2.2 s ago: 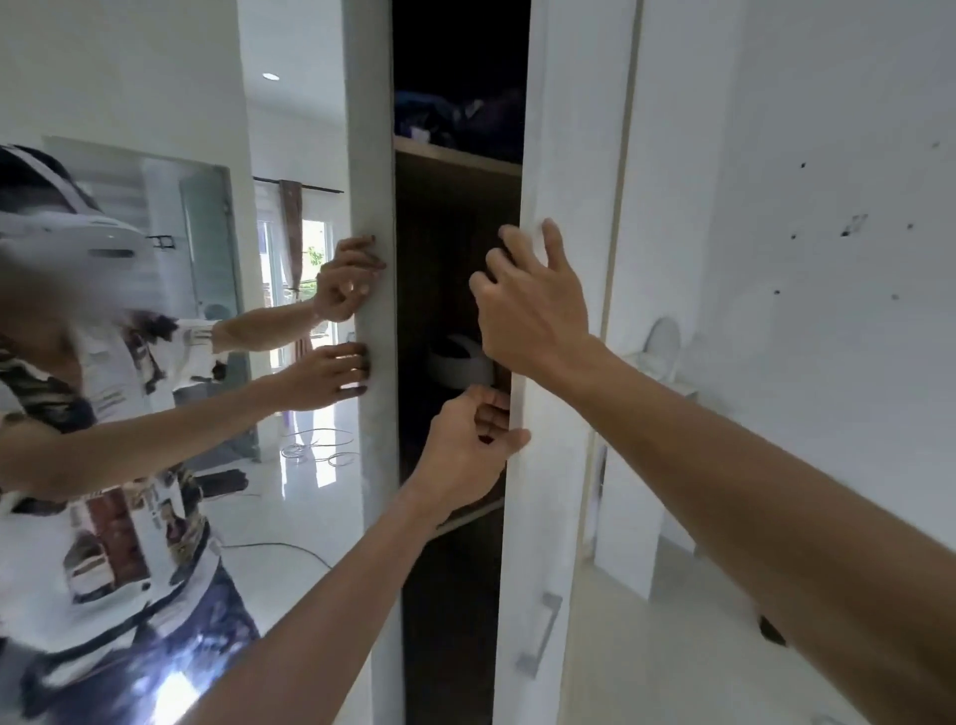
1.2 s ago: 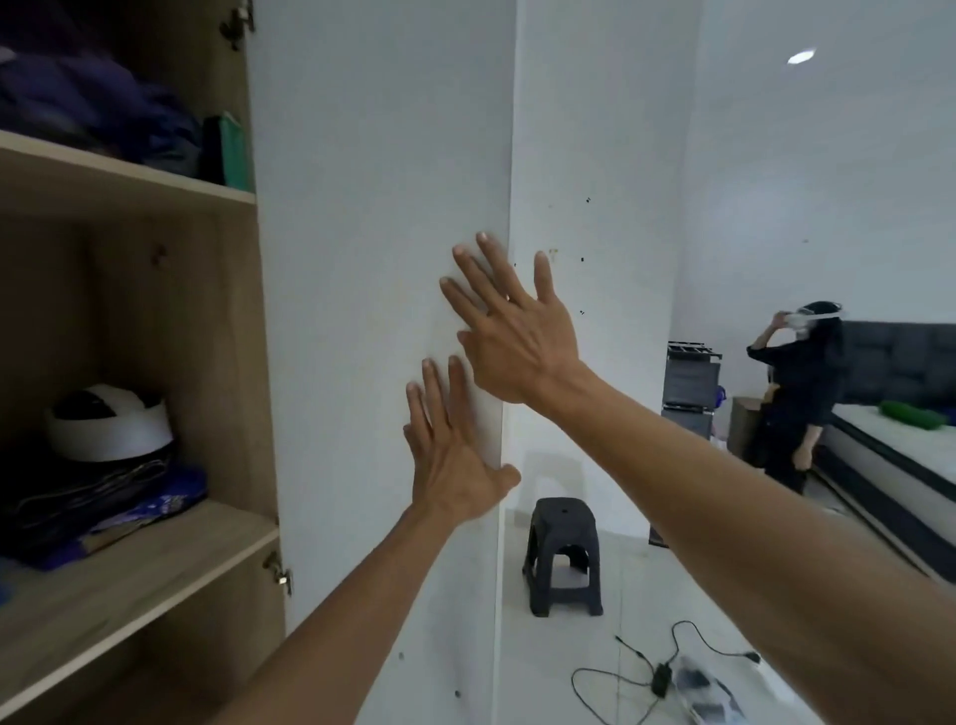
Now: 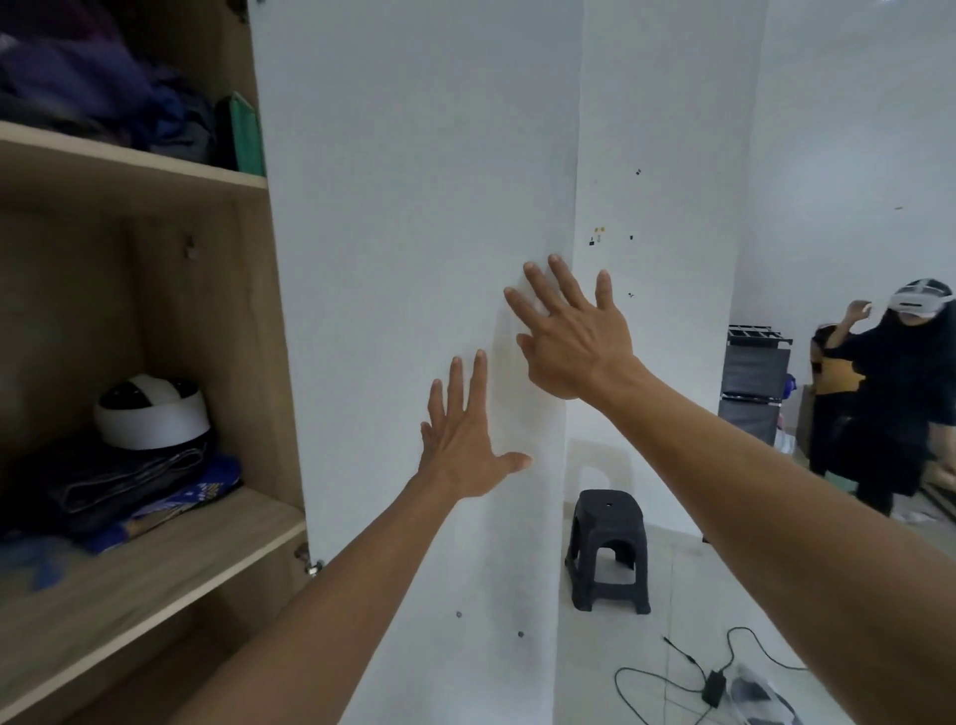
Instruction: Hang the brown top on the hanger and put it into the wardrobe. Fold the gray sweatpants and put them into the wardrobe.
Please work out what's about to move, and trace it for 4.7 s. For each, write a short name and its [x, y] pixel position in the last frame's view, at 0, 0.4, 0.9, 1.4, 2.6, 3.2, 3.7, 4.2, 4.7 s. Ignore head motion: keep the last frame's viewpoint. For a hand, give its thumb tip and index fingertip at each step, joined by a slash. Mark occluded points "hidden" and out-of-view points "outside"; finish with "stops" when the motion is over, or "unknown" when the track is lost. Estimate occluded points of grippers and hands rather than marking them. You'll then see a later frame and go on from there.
white wardrobe door: [426, 329] [390, 414] stops
left hand: [534, 455]/[478, 355] [344, 520]/[291, 430] [161, 678]/[78, 589] unknown
right hand: [521, 328]/[513, 278] [379, 390]/[374, 345] [222, 449]/[209, 405] outside unknown

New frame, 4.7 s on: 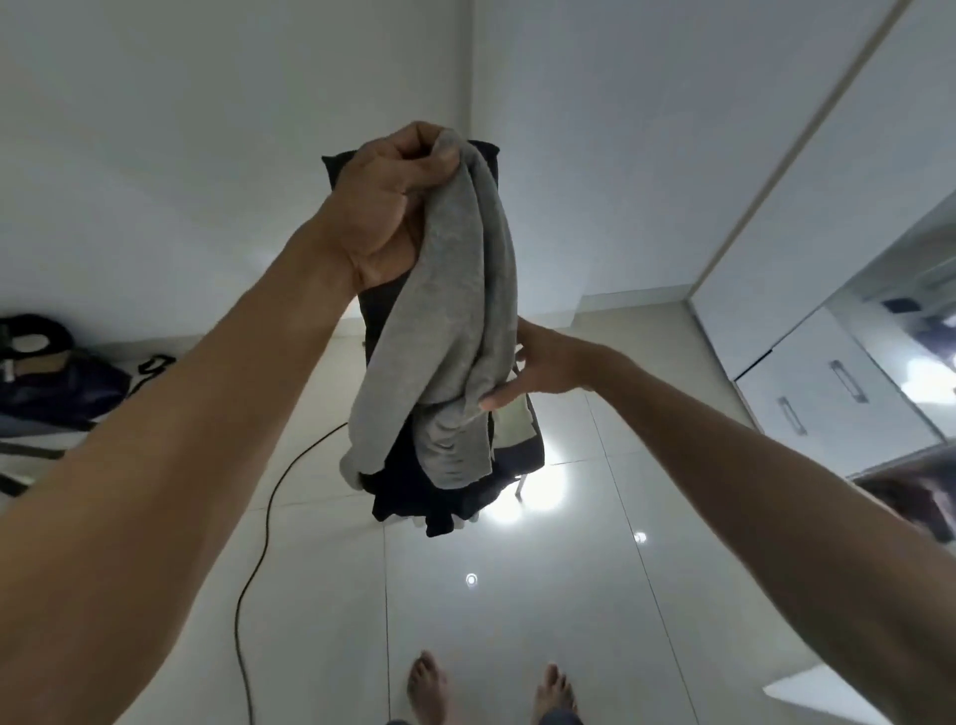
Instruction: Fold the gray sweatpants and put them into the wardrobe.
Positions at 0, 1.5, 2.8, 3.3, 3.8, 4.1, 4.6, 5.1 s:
gray sweatpants: [445, 321] [491, 346] [463, 331] [477, 247] [519, 247] [534, 267] [588, 353] [526, 432]
left hand: [455, 154]/[466, 159] [455, 59]/[515, 22] [321, 47]/[230, 4] outside outside outside [505, 19]/outside [318, 2]/[357, 105]
right hand: [481, 408]/[478, 336] [476, 77]/[508, 56] [636, 123]/[696, 122] outside outside outside [639, 98]/[606, 49] [601, 156]/[585, 178]

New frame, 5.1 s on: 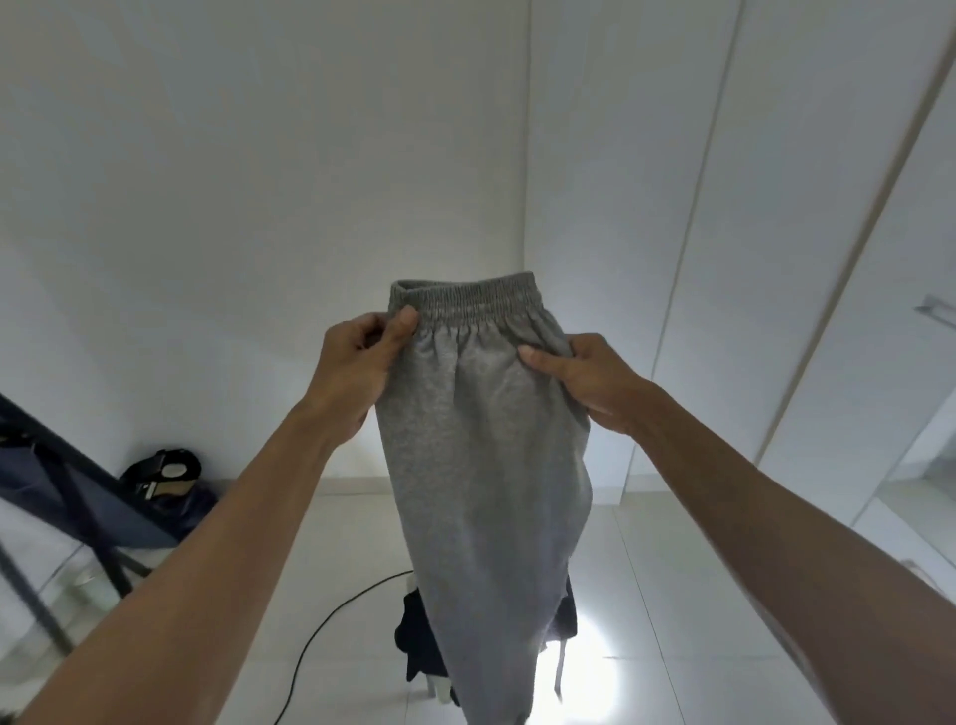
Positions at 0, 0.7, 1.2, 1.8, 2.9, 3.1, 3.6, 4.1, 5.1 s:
gray sweatpants: [482, 478] [460, 599] [488, 551] [498, 537] [500, 560] [502, 565] [502, 597] [507, 623] [515, 698]
left hand: [416, 315]/[425, 337] [406, 469]/[411, 476] [452, 497]/[452, 507] [467, 477]/[466, 483] [475, 620]/[465, 628] [478, 659]/[469, 658] [475, 677]/[469, 686] outside/[488, 724] outside
right hand: [516, 356]/[517, 364] [513, 465]/[516, 458] [519, 493]/[515, 495] [509, 477]/[507, 482] [540, 628]/[555, 625] [533, 658]/[551, 649] [528, 691]/[532, 691] outside outside

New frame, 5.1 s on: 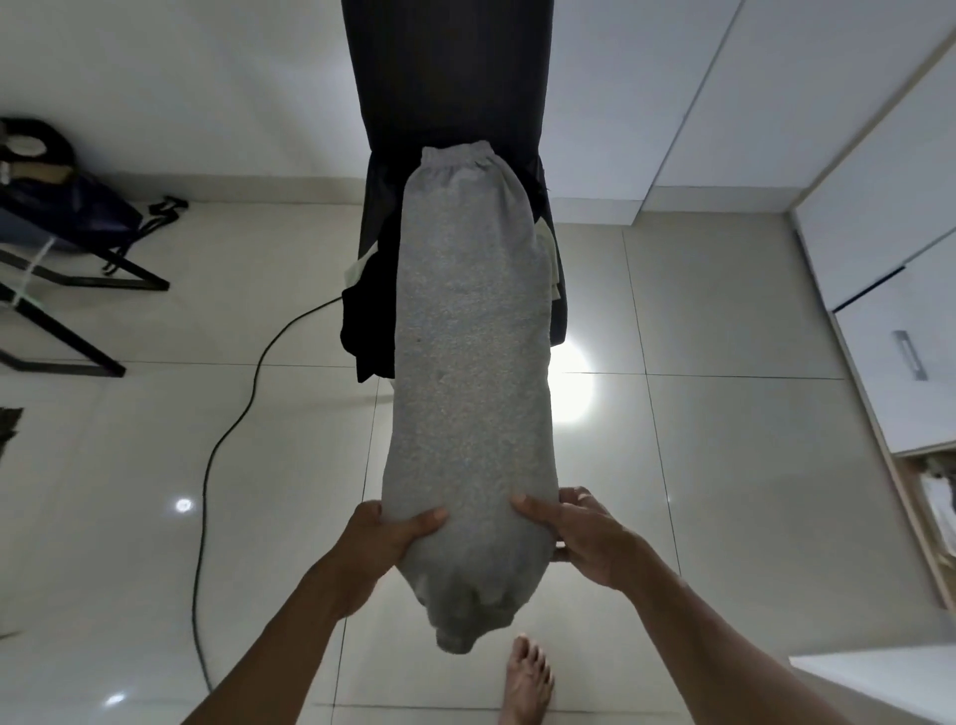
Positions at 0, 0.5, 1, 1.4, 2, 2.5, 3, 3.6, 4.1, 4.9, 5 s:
gray sweatpants: [472, 389] [477, 363] [474, 210] [428, 121] [442, 140] [465, 178] [460, 210] [464, 236] [469, 247] [470, 196] [465, 187]
left hand: [455, 514]/[438, 509] [445, 543]/[433, 545] [432, 345]/[437, 377] [393, 179]/[379, 191] [415, 82]/[393, 128] [438, 120]/[432, 146] [436, 176]/[415, 193] [410, 303]/[394, 325] [417, 330]/[396, 334] [401, 227]/[408, 225] [422, 217]/[409, 220]
right hand: [510, 499]/[510, 503] [510, 532]/[521, 515] [505, 462]/[501, 357] [488, 251]/[481, 170] [477, 88]/[491, 121] [484, 117]/[487, 128] [482, 159]/[495, 160] [515, 293]/[521, 306] [521, 317]/[541, 328] [532, 276]/[533, 245] [528, 241]/[532, 221]

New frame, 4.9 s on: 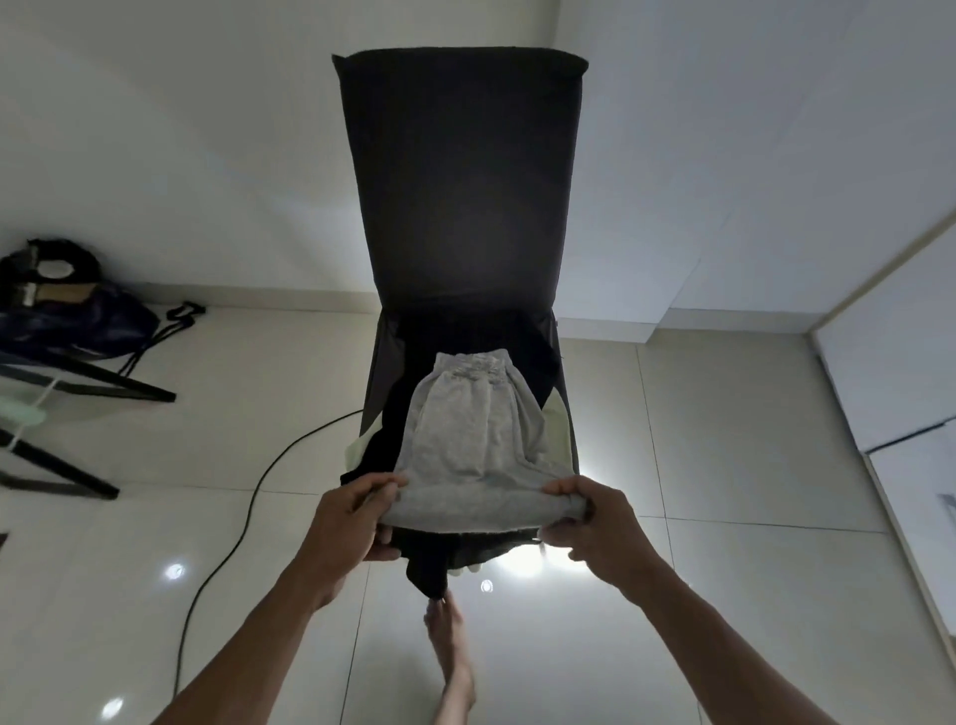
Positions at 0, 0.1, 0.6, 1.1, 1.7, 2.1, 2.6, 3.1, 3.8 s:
gray sweatpants: [478, 448] [472, 425] [469, 365] [471, 372] [473, 381] [474, 366] [473, 350] [868, 279] hidden
left hand: [402, 490]/[411, 482] [426, 483]/[412, 469] [417, 331]/[418, 347] [425, 328]/[416, 352] [423, 386]/[386, 433] [423, 376]/[429, 399] [439, 339]/[431, 377] [750, 288]/[721, 303] outside
right hand: [543, 548]/[545, 506] [540, 492]/[544, 469] [523, 337]/[530, 356] [526, 336]/[532, 358] [538, 405]/[556, 434] [520, 388]/[529, 413] [519, 373]/[521, 396] [888, 355]/[840, 391] outside

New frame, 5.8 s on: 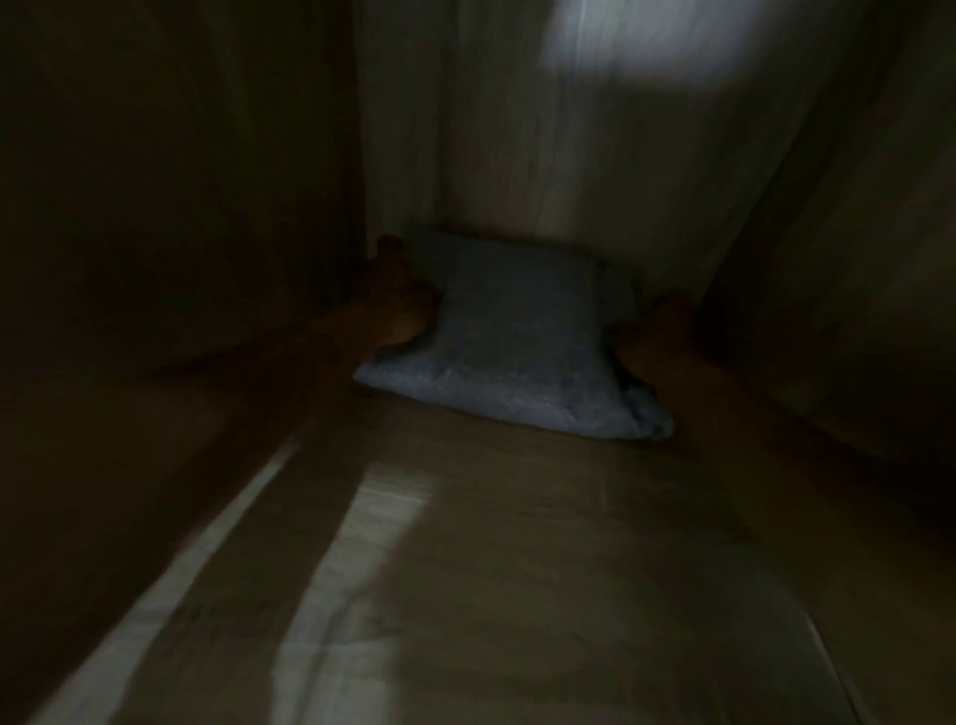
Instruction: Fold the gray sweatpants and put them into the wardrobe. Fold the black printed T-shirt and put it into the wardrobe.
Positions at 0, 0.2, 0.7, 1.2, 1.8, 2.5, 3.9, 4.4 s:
left hand: [434, 284]/[398, 242] [504, 286]/[485, 273] [478, 340]/[459, 300] [219, 614]/[294, 441] unknown
right hand: [607, 317]/[647, 308] [564, 301]/[587, 279] [550, 343]/[572, 314] [582, 495]/[628, 366] unknown

